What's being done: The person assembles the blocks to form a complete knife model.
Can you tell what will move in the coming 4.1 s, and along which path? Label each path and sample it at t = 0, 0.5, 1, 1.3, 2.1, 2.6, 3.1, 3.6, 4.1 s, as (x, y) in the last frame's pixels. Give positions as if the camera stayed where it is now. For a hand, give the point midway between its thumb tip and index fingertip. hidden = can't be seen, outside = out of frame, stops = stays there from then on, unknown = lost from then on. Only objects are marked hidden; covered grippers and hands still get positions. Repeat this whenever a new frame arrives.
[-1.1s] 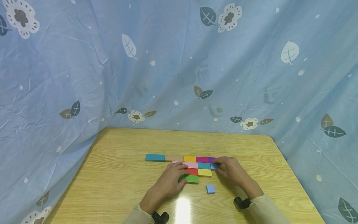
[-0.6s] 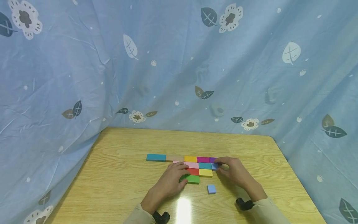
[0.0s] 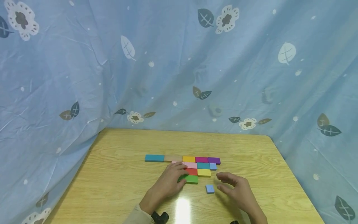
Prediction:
small light blue square block: (210, 189) (210, 189) (210, 183) (205, 180) (202, 179) stops
right hand: (218, 182) (211, 189) (212, 184) (208, 180) (203, 180) stops

